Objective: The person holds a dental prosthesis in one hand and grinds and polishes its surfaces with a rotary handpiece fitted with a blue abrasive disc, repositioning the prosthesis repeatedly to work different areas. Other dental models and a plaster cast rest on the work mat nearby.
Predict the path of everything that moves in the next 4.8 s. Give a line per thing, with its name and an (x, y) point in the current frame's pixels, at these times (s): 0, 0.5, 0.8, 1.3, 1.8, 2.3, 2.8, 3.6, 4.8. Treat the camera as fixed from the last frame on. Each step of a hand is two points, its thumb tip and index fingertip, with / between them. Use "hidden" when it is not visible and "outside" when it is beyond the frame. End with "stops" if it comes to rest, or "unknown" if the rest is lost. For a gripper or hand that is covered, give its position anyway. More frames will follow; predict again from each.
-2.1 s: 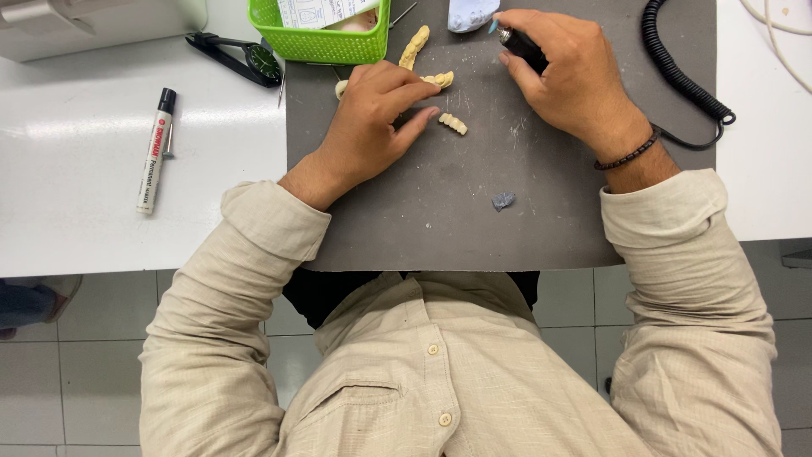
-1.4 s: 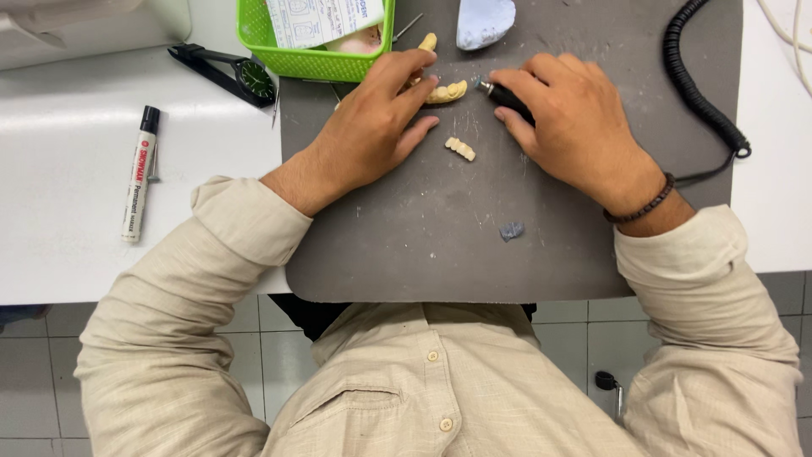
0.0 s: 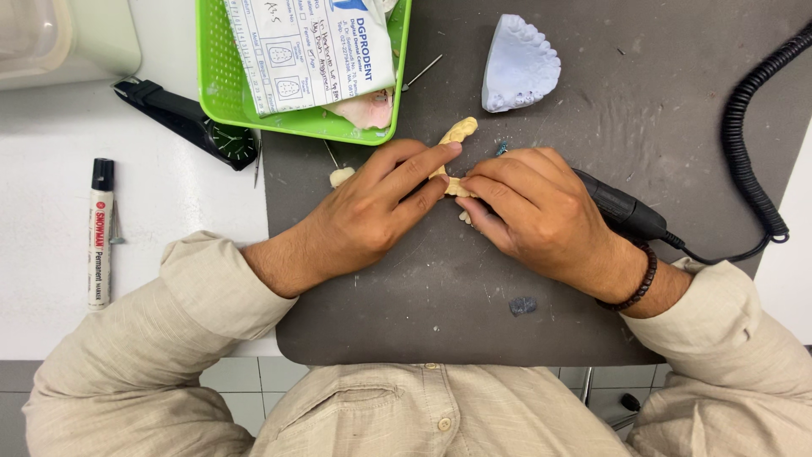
black rotary handpiece with blue disc: (596, 197) (596, 197) (584, 177) (571, 157) (563, 221) (531, 243) (545, 254) (585, 238) (575, 236)
small ivory dental crown: (464, 217) (464, 217) (464, 217) (476, 220) (487, 222) (472, 238) (480, 258) (484, 264) (493, 287)
left hand: (433, 196)/(439, 173) (433, 186)/(456, 150) (413, 168)/(455, 146) (472, 203)/(468, 188) (482, 231)/(497, 203) (466, 252)/(468, 224) (469, 274)/(477, 242) (477, 282)/(482, 251) (484, 303)/(493, 277)
right hand: (463, 204)/(469, 188) (450, 227)/(451, 213) (552, 157)/(554, 157) (513, 143)/(542, 116) (501, 220)/(496, 208) (490, 239)/(478, 238) (500, 261)/(489, 256) (534, 247)/(546, 221) (468, 311)/(554, 270)

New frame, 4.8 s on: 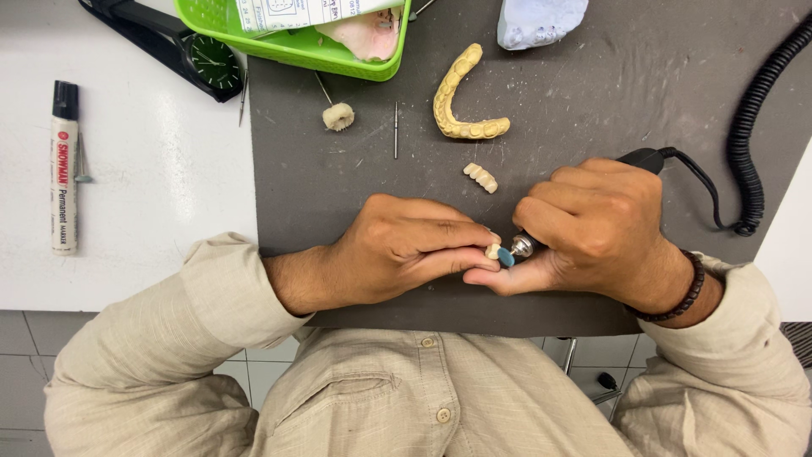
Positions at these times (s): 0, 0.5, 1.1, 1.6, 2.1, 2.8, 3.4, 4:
black rotary handpiece with blue disc: (581, 202) (581, 202) (585, 202) (582, 206) (578, 210) (579, 230) (572, 212) (570, 214)
small ivory dental crown: (492, 250) (491, 251) (492, 256) (491, 255) (490, 256) (479, 232) (489, 255) (489, 261)
left hand: (482, 267)/(493, 241) (479, 267)/(491, 241) (478, 268)/(490, 241) (478, 267)/(489, 240) (477, 268)/(487, 240) (471, 243)/(479, 226) (468, 271)/(477, 250) (462, 273)/(481, 251)
right hand: (464, 277)/(557, 236) (463, 279)/(555, 237) (465, 279)/(560, 237) (470, 282)/(559, 243) (463, 281)/(554, 244) (491, 247)/(498, 217) (462, 278)/(542, 231) (461, 272)/(540, 239)

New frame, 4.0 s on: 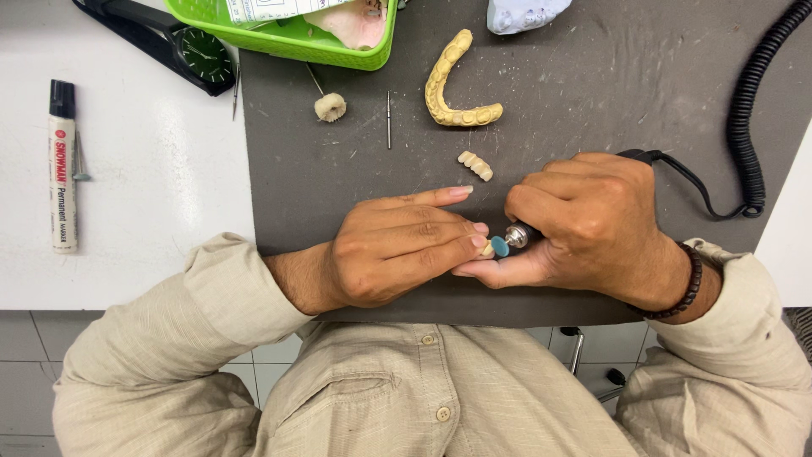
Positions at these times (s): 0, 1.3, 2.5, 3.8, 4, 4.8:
black rotary handpiece with blue disc: (568, 201) (572, 204) (588, 195) (582, 201) stops
left hand: (461, 263)/(479, 239) (463, 262)/(477, 235) (473, 252)/(479, 235) stops
right hand: (460, 263)/(539, 227) (463, 249)/(543, 231) (466, 264)/(561, 224) (467, 261)/(559, 226) (463, 265)/(549, 229) (465, 268)/(550, 233)

